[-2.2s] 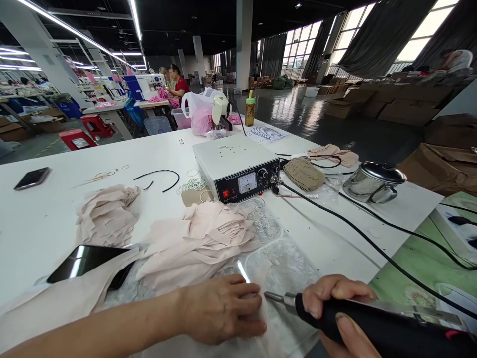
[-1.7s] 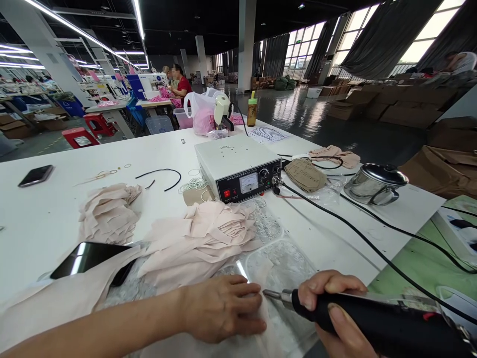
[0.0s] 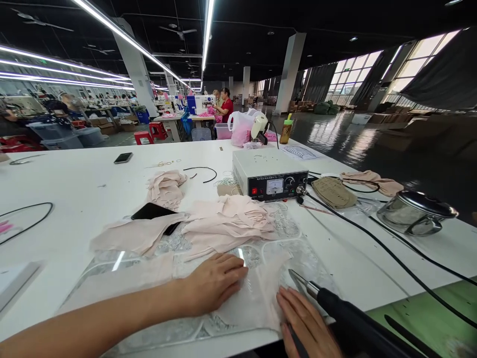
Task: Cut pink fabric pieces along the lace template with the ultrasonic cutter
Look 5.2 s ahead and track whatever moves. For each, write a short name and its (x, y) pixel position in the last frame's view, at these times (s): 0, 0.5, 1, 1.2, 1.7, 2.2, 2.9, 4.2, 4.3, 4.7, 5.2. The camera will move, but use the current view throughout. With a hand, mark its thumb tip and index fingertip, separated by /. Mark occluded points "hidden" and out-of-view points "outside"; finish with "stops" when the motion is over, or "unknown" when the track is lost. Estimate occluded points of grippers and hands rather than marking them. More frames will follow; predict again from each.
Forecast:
pale pink fabric piece: (252, 296) (263, 301) (269, 301) (265, 307) (262, 304) (259, 301) (262, 301) (249, 302) (248, 302) (232, 296) (232, 294)
left hand: (241, 287)/(249, 275) (264, 301)/(274, 284) (267, 310)/(277, 292) (265, 323)/(277, 303) (247, 338)/(265, 314) (247, 324)/(263, 298) (251, 320)/(268, 298) (246, 297)/(257, 299) (243, 297)/(255, 301) (256, 268)/(261, 274) (261, 276)/(262, 280)
right hand: (286, 323)/(277, 297) (287, 324)/(273, 308) (300, 309)/(288, 287) (286, 306)/(277, 279) (285, 303)/(276, 280) (287, 316)/(275, 295) (287, 301)/(278, 280) (272, 275)/(266, 276) (274, 281)/(268, 283) (274, 305)/(268, 301) (277, 306)/(263, 298)

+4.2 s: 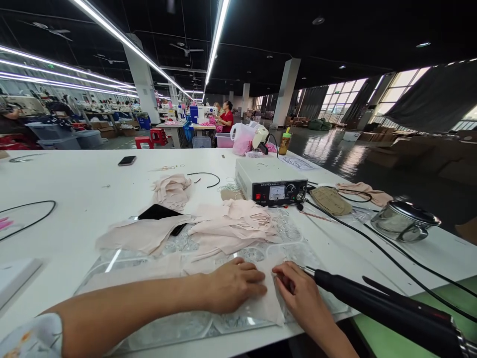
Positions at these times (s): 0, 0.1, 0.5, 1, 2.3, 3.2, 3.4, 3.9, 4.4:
pale pink fabric piece: (257, 300) (256, 299) (241, 294) stops
left hand: (254, 295)/(264, 297) (251, 295)/(263, 299) (263, 267)/(267, 273) (267, 276)/(268, 279) (269, 274)/(268, 279) (267, 275)/(263, 278) (267, 277)/(265, 279) (268, 275)/(263, 280) (264, 274)/(262, 278)
right hand: (279, 274)/(273, 276) (281, 279)/(275, 281) (282, 302)/(276, 297) (285, 303)/(271, 295) (270, 278)/(281, 287) (269, 275)/(275, 284) (269, 275)/(274, 284) (271, 276)/(275, 283) (276, 280)/(277, 280)

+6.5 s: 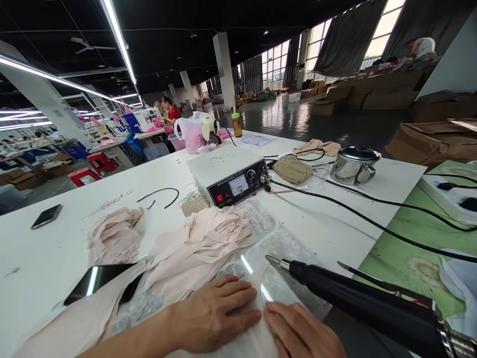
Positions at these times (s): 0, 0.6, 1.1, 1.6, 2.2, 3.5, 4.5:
black ultrasonic cutter handpiece: (361, 300) (361, 300) (361, 300) (361, 300) (361, 300) (333, 280) (320, 292)
pale pink fabric piece: (238, 345) (232, 347) (236, 339) (232, 341) (231, 344) (230, 356) outside
left hand: (246, 327)/(260, 316) (246, 327)/(258, 317) (247, 322)/(259, 315) (247, 324)/(259, 317) (248, 327)/(259, 318) (247, 334)/(256, 327) (248, 331)/(256, 325)
right hand: (283, 329)/(264, 317) (271, 296)/(257, 277) (269, 296)/(258, 275) (270, 296)/(259, 274) (269, 306)/(261, 275) (322, 322)/(319, 259) (339, 275)/(313, 278)

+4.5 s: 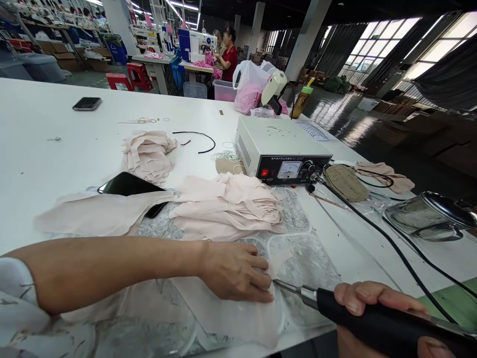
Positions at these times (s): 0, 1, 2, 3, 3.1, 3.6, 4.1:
black ultrasonic cutter handpiece: (380, 323) (386, 326) (411, 343) outside hidden hidden hidden
pale pink fabric piece: (231, 311) (233, 312) (238, 316) (237, 343) (220, 356) outside (20, 357)
left hand: (258, 299)/(267, 298) (257, 297)/(260, 305) (256, 304)/(272, 302) (233, 283)/(233, 288) (236, 289)/(234, 295) (141, 278)/(138, 281) (29, 316)/(43, 330)
right hand: (425, 327)/(385, 309) (420, 331)/(384, 310) (450, 340)/(421, 323) (260, 330)/(264, 274) (250, 313)/(251, 262) (170, 281)/(178, 272) (156, 305)/(141, 320)

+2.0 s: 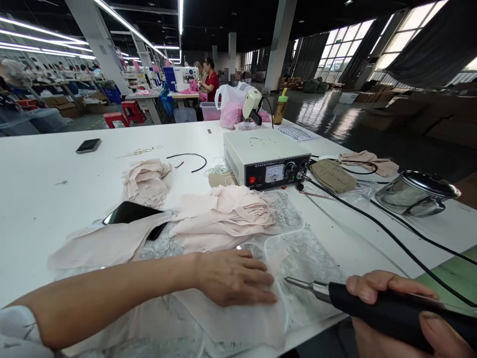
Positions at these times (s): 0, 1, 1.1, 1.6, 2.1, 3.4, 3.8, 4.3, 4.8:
black ultrasonic cutter handpiece: (391, 314) outside stops
pale pink fabric piece: (237, 316) hidden hidden hidden hidden hidden hidden outside hidden
left hand: (258, 307)/(274, 303) (236, 289)/(235, 294) (237, 294)/(234, 299) (148, 294)/(145, 297) (54, 347)/outside outside outside (93, 245)/(97, 241) (107, 266)/(120, 259)
right hand: (419, 304)/(398, 294) (262, 329)/(260, 275) (251, 314)/(248, 266) (170, 289)/(179, 283) (165, 320)/(153, 338) (153, 348)/(137, 357) (148, 282)/(152, 285) (147, 216)/(153, 208) (124, 222)/(132, 212)

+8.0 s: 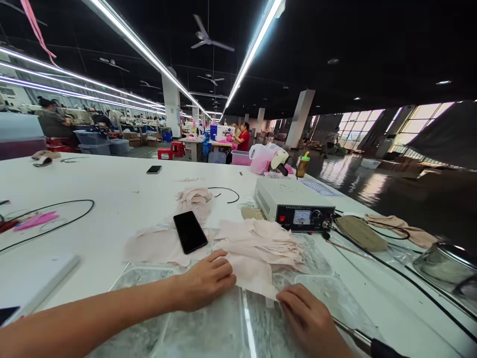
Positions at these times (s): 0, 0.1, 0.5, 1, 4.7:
pale pink fabric piece: (250, 273) (247, 296) (248, 303) (245, 308) (204, 349)
left hand: (223, 280)/(232, 285) (217, 305)/(225, 314) (220, 346)/(243, 328) (223, 341)/(245, 341) (264, 349)/outside
right hand: (285, 299)/(276, 299) (290, 321)/(279, 323) (284, 343)/(272, 321) (315, 349)/(305, 321) unknown

